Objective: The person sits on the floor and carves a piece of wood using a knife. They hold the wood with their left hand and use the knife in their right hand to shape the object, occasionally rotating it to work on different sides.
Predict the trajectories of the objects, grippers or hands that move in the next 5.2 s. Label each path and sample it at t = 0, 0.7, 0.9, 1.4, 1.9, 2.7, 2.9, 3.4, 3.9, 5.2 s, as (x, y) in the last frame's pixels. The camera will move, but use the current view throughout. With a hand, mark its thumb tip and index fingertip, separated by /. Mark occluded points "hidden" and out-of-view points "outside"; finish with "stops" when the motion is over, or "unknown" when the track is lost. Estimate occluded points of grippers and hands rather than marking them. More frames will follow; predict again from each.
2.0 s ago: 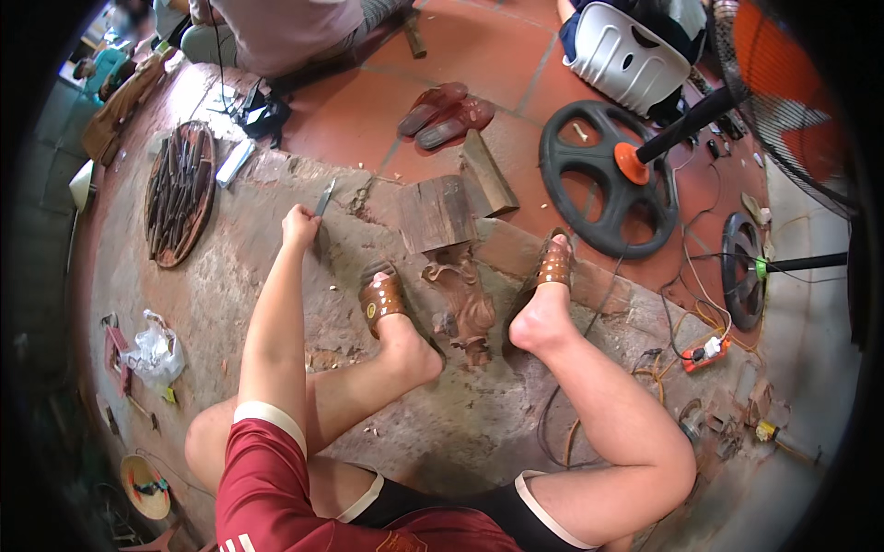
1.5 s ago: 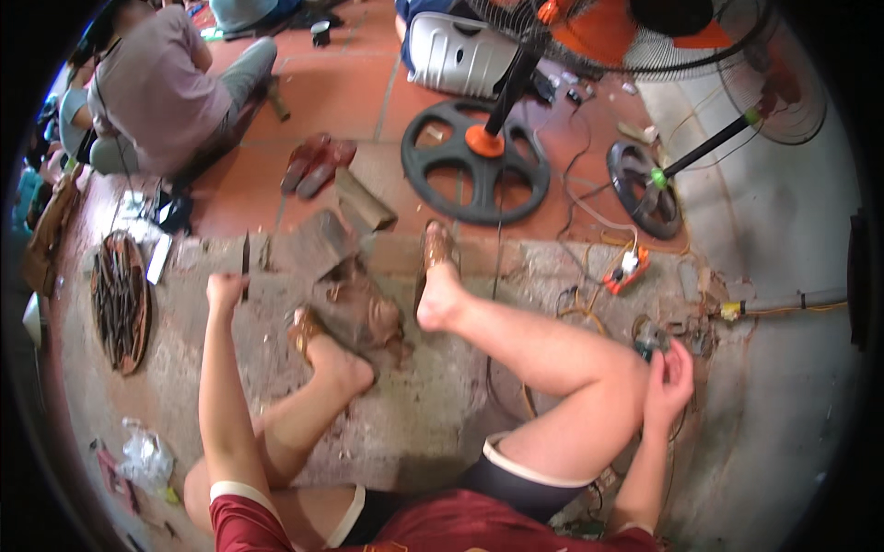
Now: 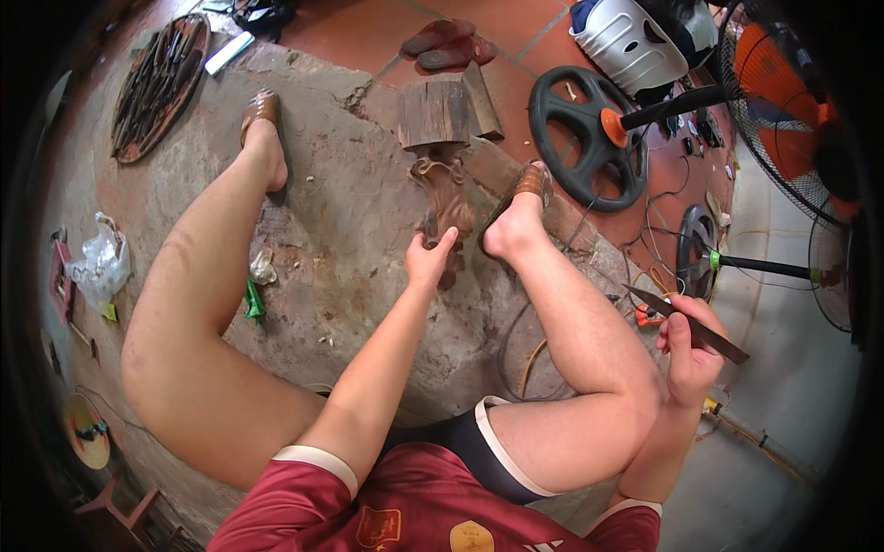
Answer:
flat steel carving knife: (687, 324) (691, 338) (696, 337) (669, 232) (580, 179) (581, 191) (579, 179) (588, 178) (594, 173) (605, 169)
carved wooden statue: (439, 179) (422, 148) (396, 172) (355, 196) (342, 159) (373, 171) (379, 162) (367, 153) (369, 143) (331, 168)
left hand: (452, 233)/(424, 237) (395, 216)/(380, 223) (341, 195)/(316, 214) (304, 136)/(289, 144) (311, 75)/(313, 65) (360, 98)/(315, 85) (352, 77)/(298, 90) (307, 70)/(262, 125) (313, 96)/(303, 67) (332, 120)/(298, 112)
right hand: (671, 315)/(670, 299) (676, 329)/(675, 311) (679, 325)/(677, 308) (645, 234)/(635, 220) (572, 189)/(557, 171) (575, 189)/(560, 186) (572, 179)/(562, 184) (574, 175)/(563, 174) (577, 170)/(565, 185) (597, 166)/(587, 175)

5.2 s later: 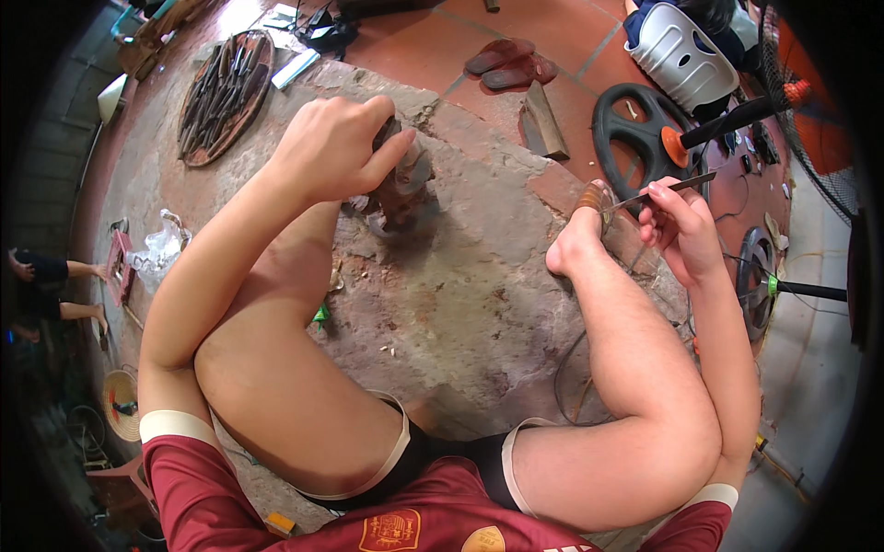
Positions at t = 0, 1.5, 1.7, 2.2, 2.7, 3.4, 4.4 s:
flat steel carving knife: (663, 190) (637, 215) (653, 207) (603, 172) (610, 161) (480, 252) (474, 337)
carved wooden statue: (401, 184) (387, 163) (402, 165) (427, 229) (428, 239) (405, 300) (409, 328)
left hand: (402, 137)/(368, 128) (362, 57)/(343, 61) (364, 67)/(344, 76) (452, 194)/(433, 178) (445, 219)/(364, 220) (360, 357)/(363, 290) (348, 407)/(356, 365)
right hand: (655, 188)/(646, 197) (637, 208)/(629, 217) (649, 200)/(641, 209) (589, 177)/(567, 160) (578, 163)/(565, 149) (453, 257)/(454, 236) (449, 336)/(447, 330)

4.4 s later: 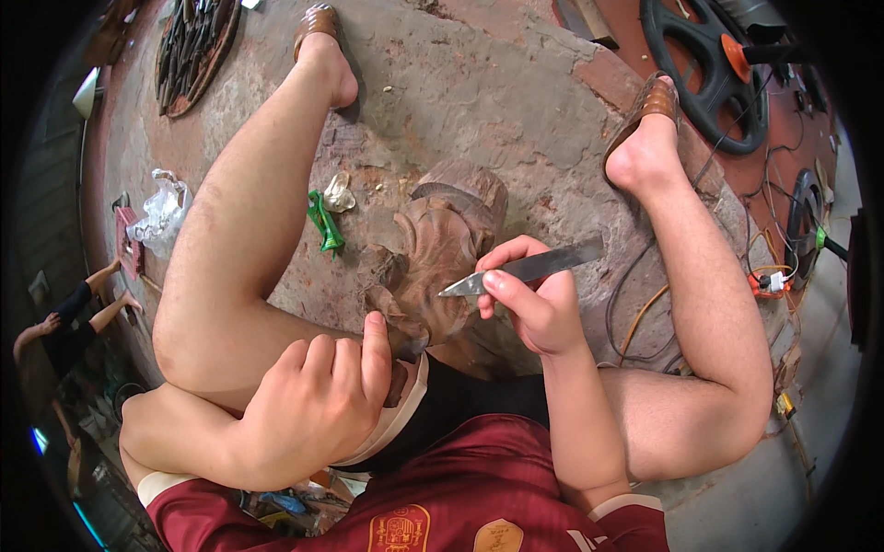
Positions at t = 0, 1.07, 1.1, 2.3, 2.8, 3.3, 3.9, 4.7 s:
flat steel carving knife: (525, 269) (523, 241) (524, 240) (595, 107) (561, 70) (549, 63) (616, 62) (670, 105)
carved wooden statue: (435, 262) (457, 91) (453, 87) (452, 96) (444, 96) (443, 97) (469, 105) (469, 153)
left hand: (361, 377)/(365, 322) outside outside outside outside/(423, 5) outside outside (516, 83)/(506, 24)
right hand: (491, 269)/(488, 260) (504, 249)/(517, 267) (505, 248)/(517, 266) (540, 95)/(548, 75) (496, 64)/(504, 51) (485, 49)/(489, 27) (597, 44)/(576, 31) (621, 94)/(598, 45)

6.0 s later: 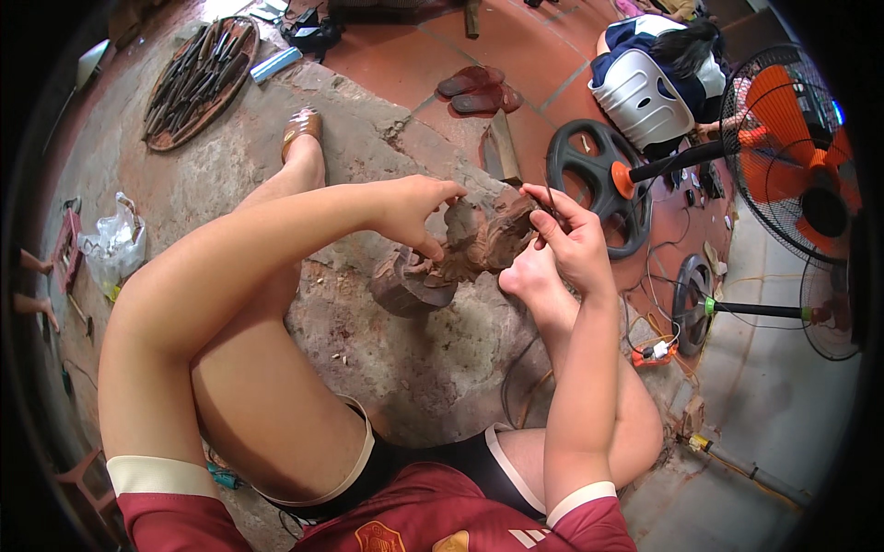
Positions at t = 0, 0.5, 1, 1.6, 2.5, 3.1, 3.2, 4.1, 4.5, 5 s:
flat steel carving knife: (555, 208) (544, 212) (563, 235) (599, 243) (555, 269) (528, 244) (522, 234) (500, 245) (504, 229) (495, 226)
carved wooden statue: (463, 248) (457, 257) (468, 275) (458, 276) (441, 246) (439, 225) (438, 223) (429, 220) (427, 222) (423, 226)
left hand: (434, 252)/(463, 194) (430, 237)/(445, 214) (453, 287)/(447, 247) (495, 262)/(513, 213) (427, 179)/(403, 171) (405, 156)/(372, 177) (401, 156)/(365, 181) (391, 166)/(353, 197) (385, 169)/(351, 194) (390, 176)/(350, 205)
right hand: (532, 214)/(527, 189) (528, 229)/(517, 196) (548, 252)/(535, 221) (584, 242)/(591, 211) (546, 259)/(522, 244) (510, 225)/(497, 212) (506, 215)/(490, 203) (473, 221)/(466, 216) (482, 212)/(477, 204) (448, 208)/(450, 204)

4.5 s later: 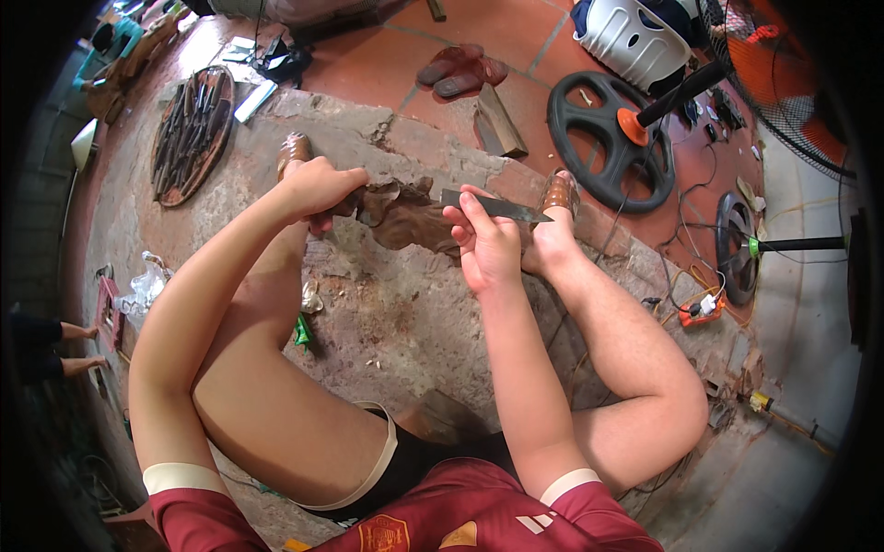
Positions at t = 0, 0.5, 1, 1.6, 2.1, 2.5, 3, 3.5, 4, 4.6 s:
flat steel carving knife: (497, 208) (488, 207) (499, 186) (497, 169) (499, 155) (496, 157) (507, 213) (499, 236) (506, 238) (491, 231)
carved wooden statue: (417, 218) (414, 224) (421, 223) (423, 227) (427, 226) (423, 227) (419, 244) (424, 253) stops
left hand: (362, 176)/(336, 209) (367, 183)/(338, 219) (379, 180)/(346, 216) (379, 186)/(351, 217) (380, 187)/(355, 217) (380, 185)/(359, 213) (394, 213)/(340, 248) (400, 246)/(330, 264) (403, 252)/(332, 267) (411, 254)/(353, 265)
right hand: (468, 196)/(464, 188) (433, 200)/(437, 195) (453, 188)/(454, 181) (451, 184)/(453, 187) (447, 183)/(460, 195) (447, 184)/(454, 191) (456, 207)/(456, 203) (452, 225)/(451, 227) (452, 228)/(452, 231) (440, 231)/(450, 235)

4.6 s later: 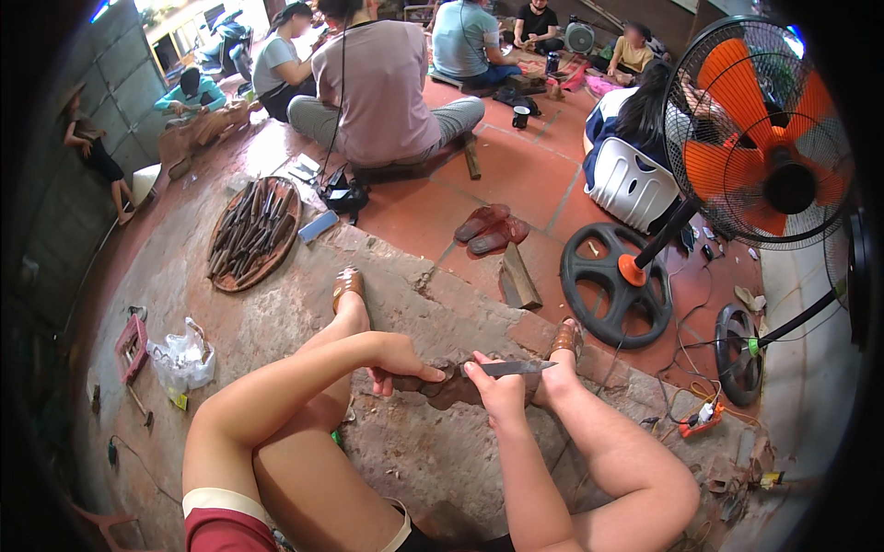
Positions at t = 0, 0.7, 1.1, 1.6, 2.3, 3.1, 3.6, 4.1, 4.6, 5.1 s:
flat steel carving knife: (507, 368) (511, 377) stops
right hand: (467, 367)/(474, 370) (474, 366)/(474, 366) (472, 364)/(474, 361) (482, 370)/(489, 381) (477, 368)/(476, 371) stops

